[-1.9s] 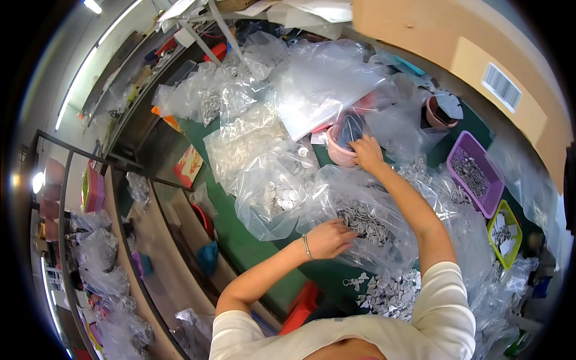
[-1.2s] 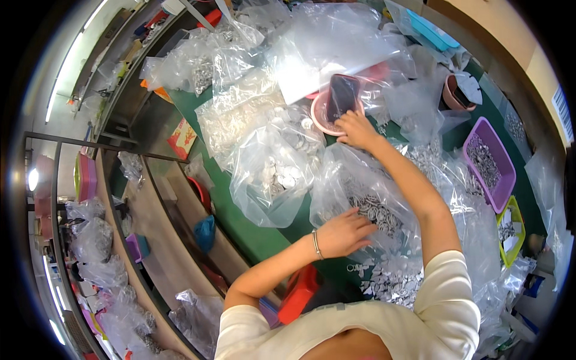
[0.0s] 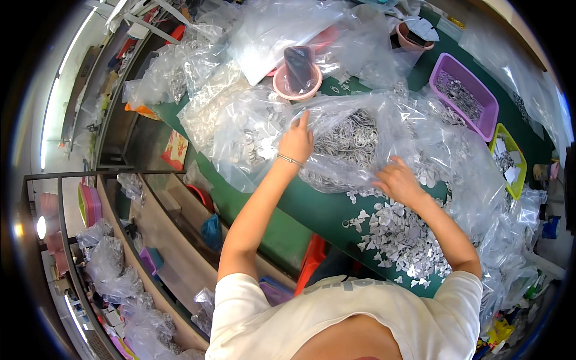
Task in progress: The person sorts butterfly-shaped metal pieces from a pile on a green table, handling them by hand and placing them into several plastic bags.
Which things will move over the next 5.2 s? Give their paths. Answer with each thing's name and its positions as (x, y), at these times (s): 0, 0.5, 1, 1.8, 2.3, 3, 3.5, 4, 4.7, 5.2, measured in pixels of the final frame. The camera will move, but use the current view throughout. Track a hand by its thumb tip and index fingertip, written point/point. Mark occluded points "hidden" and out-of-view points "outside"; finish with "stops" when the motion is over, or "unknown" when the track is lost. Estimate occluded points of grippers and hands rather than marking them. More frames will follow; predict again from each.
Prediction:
left hand: (310, 130)/(307, 111) (368, 224)/(382, 219) (347, 263)/(356, 261) (376, 237)/(382, 224) (376, 244)/(382, 232) (379, 255)/(388, 250) (380, 244)/(390, 240) (379, 248)/(388, 242) (377, 257)/(386, 248) (378, 254)/(387, 249)
right hand: (380, 184)/(378, 174) (396, 234)/(401, 219) (375, 282)/(376, 280) (385, 250)/(392, 243) (399, 234)/(404, 235) (416, 216)/(425, 209) (389, 250)/(392, 242) (391, 241)/(395, 238) (406, 234)/(411, 227) (400, 233)/(408, 227)

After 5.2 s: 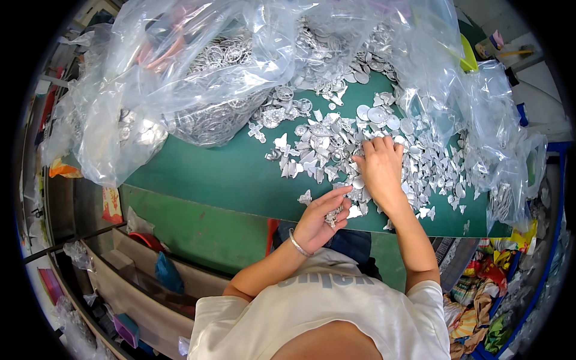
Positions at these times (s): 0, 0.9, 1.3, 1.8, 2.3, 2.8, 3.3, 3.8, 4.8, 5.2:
handful of openwork metal rings: (333, 215) (330, 199) (328, 196) hidden hidden hidden hidden hidden hidden hidden
handful of round metal medallions: hidden hidden hidden hidden hidden hidden (322, 174) (332, 180) (350, 190) (352, 190)
left hand: (340, 199)/(350, 188) (312, 179)/(336, 167) (316, 179)/(332, 166) (200, 23)/(204, 10) (299, 147)/(314, 130) (280, 149)/(291, 135) (315, 162)/(331, 155) (290, 144)/(303, 129) (354, 172)/(359, 161) (358, 171)/(361, 161)
right hand: (357, 159)/(364, 146) (341, 138)/(341, 129) (354, 172)/(352, 160) (370, 170)/(370, 163) (349, 182)/(347, 157) (323, 144)/(332, 135) (369, 125)/(371, 115) (387, 130)/(389, 122) (387, 131)/(391, 133) (387, 120)/(396, 123)

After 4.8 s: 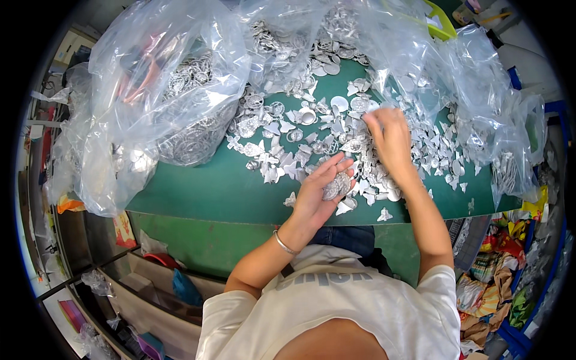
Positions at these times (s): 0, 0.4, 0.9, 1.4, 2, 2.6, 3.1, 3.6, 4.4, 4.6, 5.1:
handful of round metal medallions: (337, 186) (338, 186) (344, 179) (340, 192) (345, 194) (373, 202) (451, 195) (427, 187) (355, 201) (285, 170) (199, 124)
left hand: (337, 167)/(342, 155) (340, 166)/(345, 155) (340, 160)/(355, 155) (343, 179)/(353, 163) (348, 174)/(357, 164) (383, 201)/(388, 179) (384, 130)/(387, 117) (383, 112)/(377, 94) (353, 180)/(365, 187) (277, 149)/(288, 155) (185, 113)/(205, 97)
right hand: (365, 119)/(371, 120) (367, 107)/(377, 109) (356, 159)/(359, 153) (385, 154)/(390, 142) (370, 110)/(369, 97) (389, 186)/(375, 170) (452, 177)/(452, 177) (427, 167)/(421, 166) (381, 183)/(386, 175) (393, 176)/(391, 173) (385, 177)/(382, 175)

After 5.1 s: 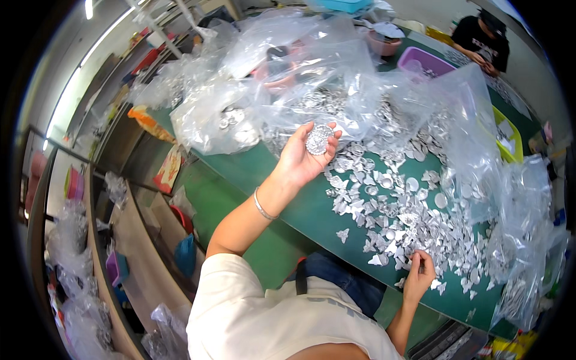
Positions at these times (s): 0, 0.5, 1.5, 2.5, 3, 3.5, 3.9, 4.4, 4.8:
handful of round metal medallions: (318, 139) (222, 113) hidden hidden hidden hidden hidden hidden hidden
small bunch of metal rings: hidden hidden hidden hidden (398, 251) (398, 242) (399, 235) hidden hidden
left hand: (314, 125)/(332, 124) (215, 103)/(213, 103) (397, 240)/(410, 227) (393, 254)/(405, 254) (403, 234)/(410, 244) (400, 217)/(406, 212) (415, 216)/(420, 225) (355, 216)/(365, 214) (331, 196)/(332, 184)
right hand: (417, 256)/(415, 253) (417, 254)/(417, 252) (455, 253)/(449, 248) (441, 253)/(449, 245) (412, 253)/(411, 248) (455, 230)/(459, 230) (437, 227)/(441, 230) (423, 234)/(418, 241) (378, 218)/(382, 208)

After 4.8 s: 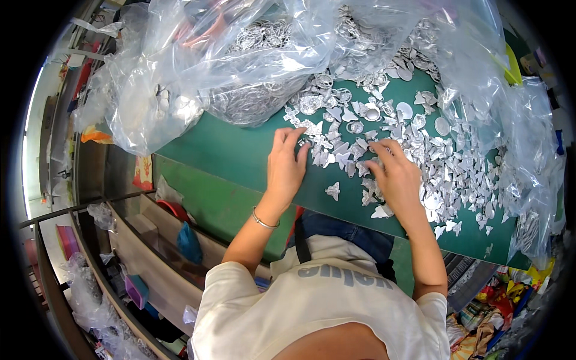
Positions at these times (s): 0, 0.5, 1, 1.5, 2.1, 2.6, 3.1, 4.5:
left hand: (307, 146)/(304, 131) (306, 137)/(311, 122) (355, 176)/(364, 155) (307, 123)/(308, 96) (308, 124)/(311, 104) (329, 173)/(345, 163) (330, 183)/(339, 169) (345, 182)/(352, 167)
right hand: (372, 162)/(374, 149) (374, 147)/(381, 140) (382, 139)/(359, 141) (332, 83)/(334, 69) (330, 114)/(329, 92) (372, 146)/(370, 141) (352, 130)/(358, 127) (553, 247)/(555, 247)

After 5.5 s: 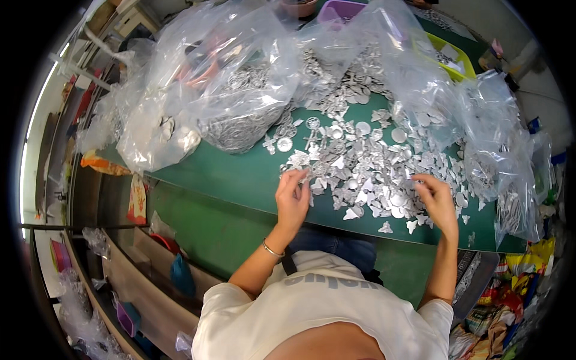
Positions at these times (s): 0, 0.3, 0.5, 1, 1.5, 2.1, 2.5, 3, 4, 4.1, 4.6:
handful of butterfly-shaped metal pieces: hidden hidden hidden (365, 176) (356, 185) (371, 193) (365, 187) (371, 190) (424, 214) (424, 214) hidden
left hand: (306, 183)/(308, 172) (299, 165)/(295, 150) (307, 165)/(302, 150) (317, 159)/(314, 160) (337, 175)/(340, 176) (317, 156)/(315, 150) (347, 188)/(347, 173) (306, 184)/(301, 171) (297, 177)/(299, 166) (299, 178)/(302, 167) (359, 182)/(367, 172)
right hand: (418, 187)/(414, 181) (344, 159)/(339, 149) (326, 155)/(323, 148) (364, 151)/(351, 153) (359, 163)/(351, 160) (375, 165)/(361, 163) (374, 162)/(365, 165) (364, 173)/(358, 177) (413, 204)/(414, 200) (417, 204)/(419, 198) (377, 197)/(381, 185)

